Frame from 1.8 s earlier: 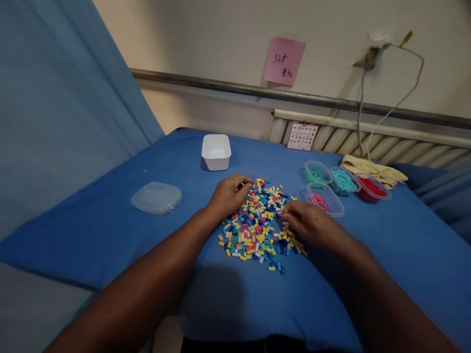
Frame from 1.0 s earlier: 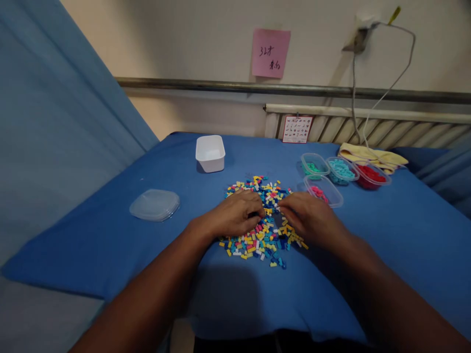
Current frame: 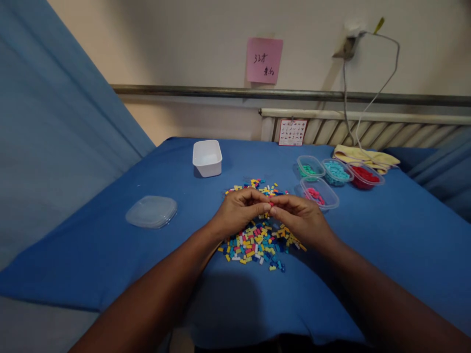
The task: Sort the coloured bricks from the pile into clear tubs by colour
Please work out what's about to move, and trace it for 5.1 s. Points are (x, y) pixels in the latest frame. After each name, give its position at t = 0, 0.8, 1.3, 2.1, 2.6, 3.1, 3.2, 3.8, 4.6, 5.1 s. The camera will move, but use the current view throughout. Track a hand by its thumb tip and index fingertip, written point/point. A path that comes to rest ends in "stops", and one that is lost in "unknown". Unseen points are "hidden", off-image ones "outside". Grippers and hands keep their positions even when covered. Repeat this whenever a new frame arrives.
small pink brick: hidden hidden (264, 230) (267, 215) hidden hidden hidden hidden hidden hidden
left hand: (272, 207)/(268, 205) (259, 225)/(263, 230) (262, 232)/(264, 232) (265, 223)/(264, 225) (265, 208)/(268, 204) (253, 222)/(261, 228) (252, 218)/(259, 223) (256, 212)/(260, 211) (269, 209)/(270, 205) (259, 228)/(264, 221)
right hand: (269, 210)/(266, 206) (318, 189)/(317, 182) (275, 239)/(268, 243) (279, 223)/(271, 223) (294, 199)/(288, 197) (292, 204)/(283, 203) (280, 215)/(272, 217) (268, 222)/(267, 224) (270, 211)/(264, 210) (317, 186)/(314, 181)

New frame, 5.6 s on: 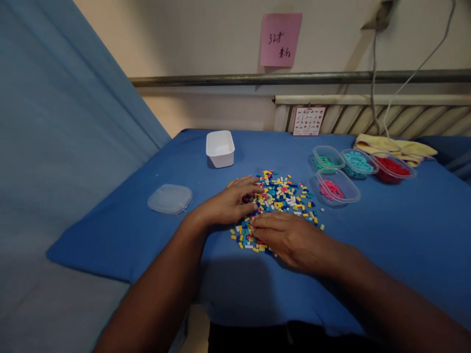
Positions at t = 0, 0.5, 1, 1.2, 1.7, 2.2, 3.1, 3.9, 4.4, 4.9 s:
small pink brick: hidden hidden hidden hidden hidden (257, 247) (257, 247) (257, 247) (259, 248) (330, 178)
left hand: (257, 210)/(266, 194) (255, 189)/(261, 185) (243, 176)/(248, 175) stops
right hand: (265, 245)/(249, 241) (271, 245)/(264, 247) (262, 243)/(265, 245) (267, 246)/(263, 248) (266, 231)/(267, 236) (338, 179)/(334, 174) (274, 233)/(272, 235) (275, 226)/(267, 225) (263, 246)/(267, 251) (333, 184)/(330, 178)

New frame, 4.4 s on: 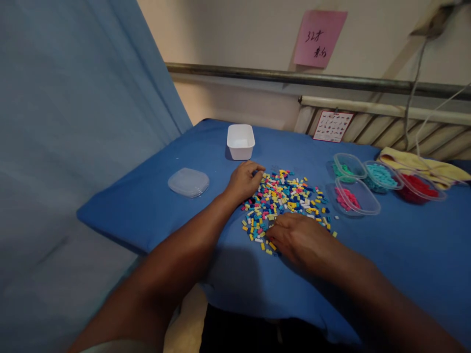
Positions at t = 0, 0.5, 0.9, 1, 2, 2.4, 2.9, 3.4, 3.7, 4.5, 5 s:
small pink brick: (267, 240) (350, 184) hidden hidden hidden hidden hidden hidden hidden hidden hidden
right hand: (271, 239)/(274, 245) (352, 190)/(349, 184) (288, 207)/(281, 204) (273, 213)/(264, 208) (268, 218)/(262, 217) (267, 219)/(268, 222) (355, 185)/(353, 183) (313, 196)/(304, 180) (317, 198)/(303, 191) (284, 221)/(266, 214) (265, 236)/(259, 238)

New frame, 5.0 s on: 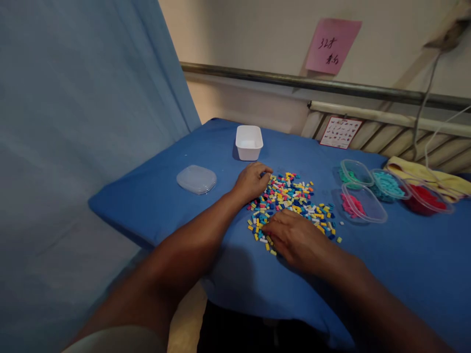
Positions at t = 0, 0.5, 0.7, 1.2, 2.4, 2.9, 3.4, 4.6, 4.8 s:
left hand: (268, 174)/(273, 175) (268, 173)/(273, 174) (268, 173)/(272, 173) (269, 174)/(273, 174) (272, 190)/(276, 194) (271, 191)/(272, 194) (311, 195)/(309, 195) (271, 199)/(271, 202) (271, 201)/(267, 204)
right hand: (271, 235)/(265, 237) (270, 240)/(266, 241) (275, 234)/(265, 235) (276, 238)/(274, 241) (311, 205)/(305, 204) (297, 213)/(293, 214) (307, 198)/(302, 191) (360, 189)/(355, 185) (338, 192)/(332, 189)

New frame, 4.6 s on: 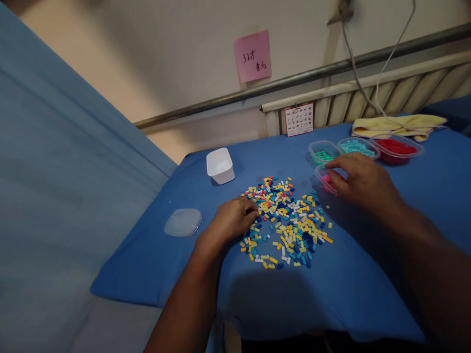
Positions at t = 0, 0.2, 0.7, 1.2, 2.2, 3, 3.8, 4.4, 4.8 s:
left hand: (257, 215)/(259, 216) (258, 216)/(258, 220) (269, 220)/(264, 220) (276, 213)/(274, 213) (253, 213)/(249, 217) (281, 215)/(274, 215) (242, 183)/(242, 186) (241, 220)/(240, 219) (244, 230)/(242, 228)
right hand: (330, 172)/(325, 170) (310, 184)/(304, 183) (282, 216)/(281, 219) (279, 219)/(270, 211) (336, 171)/(328, 163) (278, 218)/(273, 216) (324, 169)/(325, 166) (332, 168)/(332, 159) (305, 191)/(301, 191)

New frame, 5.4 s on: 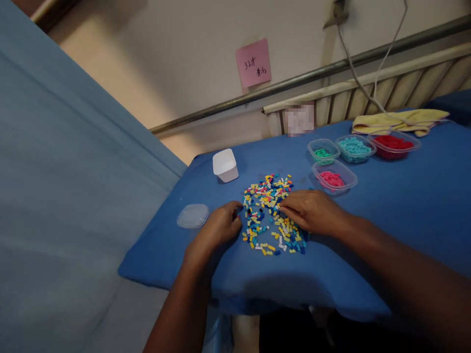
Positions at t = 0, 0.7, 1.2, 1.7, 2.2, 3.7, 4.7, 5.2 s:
small pink brick: (259, 208) (283, 190) hidden hidden hidden hidden hidden hidden
small pink brick: hidden hidden hidden hidden (257, 216) hidden (278, 191) hidden
left hand: (240, 218)/(245, 207) (282, 193)/(278, 191) (258, 201)/(259, 204) (249, 209)/(252, 212) (254, 216)/(259, 218) (256, 220)/(260, 222) (283, 196)/(282, 187) (246, 179)/(247, 175)
right hand: (283, 210)/(286, 214) (285, 196)/(282, 194) (327, 170)/(330, 164) (332, 168)/(332, 164) (296, 197)/(297, 199) (288, 208)/(293, 211) (284, 201)/(280, 203) (327, 166)/(323, 163)

